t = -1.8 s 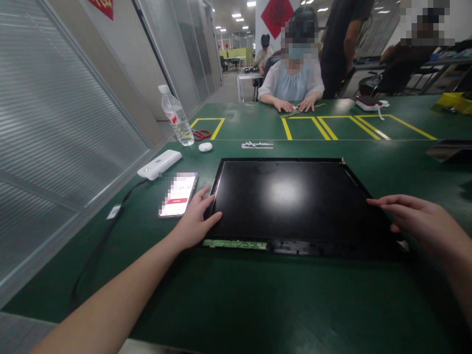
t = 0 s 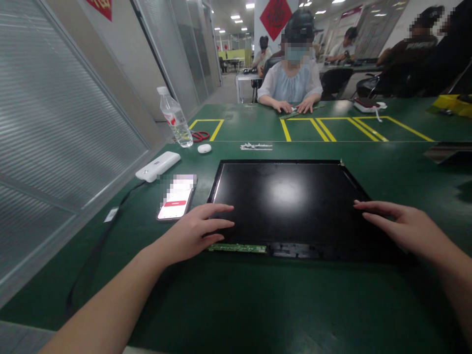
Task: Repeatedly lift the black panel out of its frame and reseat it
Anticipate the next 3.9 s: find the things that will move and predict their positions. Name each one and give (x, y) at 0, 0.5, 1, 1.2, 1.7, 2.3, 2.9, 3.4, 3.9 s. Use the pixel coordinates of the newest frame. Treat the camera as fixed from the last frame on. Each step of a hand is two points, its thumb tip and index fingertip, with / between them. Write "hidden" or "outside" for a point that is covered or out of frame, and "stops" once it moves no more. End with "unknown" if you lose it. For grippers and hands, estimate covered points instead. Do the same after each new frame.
left hand: (219, 232)/(234, 226) (218, 234)/(230, 219) (216, 234)/(227, 217) (215, 234)/(228, 218) (218, 223)/(219, 200) (208, 212)/(214, 190) (212, 201)/(209, 189) (221, 213)/(219, 193) (219, 208)/(219, 188)
right hand: (364, 213)/(355, 208) (363, 214)/(355, 208) (360, 215)/(350, 205) (359, 215)/(350, 207) (368, 210)/(360, 204) (372, 208)/(367, 205) (371, 211)/(366, 206) stops

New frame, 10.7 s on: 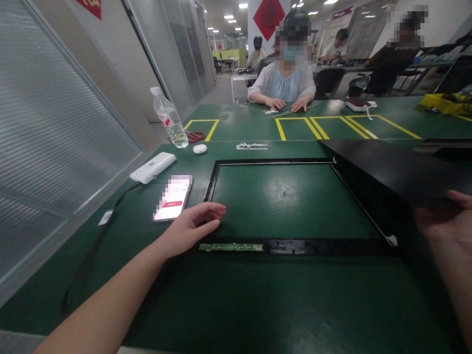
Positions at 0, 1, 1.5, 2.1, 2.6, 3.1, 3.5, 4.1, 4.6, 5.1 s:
black glossy display panel: (411, 172) (311, 194) (289, 197) (277, 191) (279, 194) stops
left hand: (220, 222)/(225, 211) (207, 206)/(214, 194) (197, 198)/(207, 182) (203, 195)/(206, 181) (207, 195)/(210, 183) (212, 198)/(214, 186) (211, 204)/(210, 188) (212, 207)/(211, 189) stops

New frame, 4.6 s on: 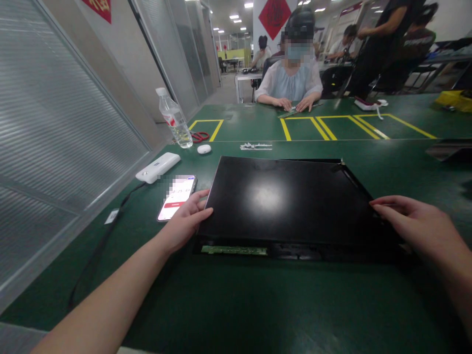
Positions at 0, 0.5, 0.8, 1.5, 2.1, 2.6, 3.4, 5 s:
left hand: (218, 210)/(216, 191) (218, 210)/(216, 192) (217, 210)/(216, 192) (218, 211)/(216, 192) (216, 213)/(215, 190) (216, 210)/(216, 191) (220, 214)/(220, 198) (220, 238)/(231, 221)
right hand: (375, 208)/(373, 208) (374, 208)/(372, 208) (374, 208)/(372, 207) (376, 209)/(374, 208) (384, 197)/(378, 198) (378, 199)/(377, 201) unknown

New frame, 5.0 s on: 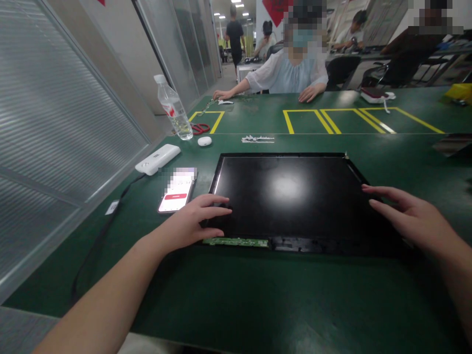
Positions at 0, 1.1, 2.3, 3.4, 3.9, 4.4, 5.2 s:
left hand: (221, 230)/(232, 213) (222, 227)/(237, 221) (212, 207)/(215, 198) (209, 206)/(217, 193) (213, 199)/(213, 180) (214, 200)/(211, 183) (220, 207)/(220, 183)
right hand: (369, 203)/(363, 192) (361, 207)/(351, 198) (375, 202)/(372, 196) (377, 203)/(373, 199) stops

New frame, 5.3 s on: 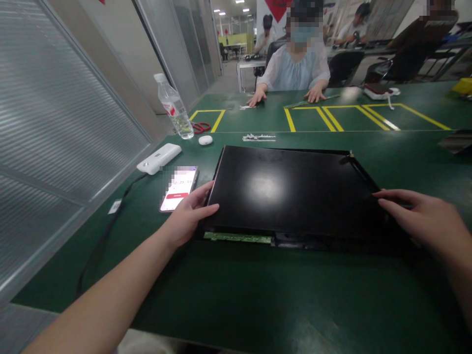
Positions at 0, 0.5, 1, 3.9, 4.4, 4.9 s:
black glossy display panel: (295, 187) (295, 187) (294, 183) (436, 171) stops
left hand: (221, 206)/(221, 181) (220, 205)/(221, 178) (219, 205)/(222, 175) (230, 253)/(244, 220) (229, 253)/(245, 219) (229, 248)/(244, 218)
right hand: (380, 203)/(377, 200) (379, 203)/(376, 200) (380, 201)/(379, 191) outside unknown

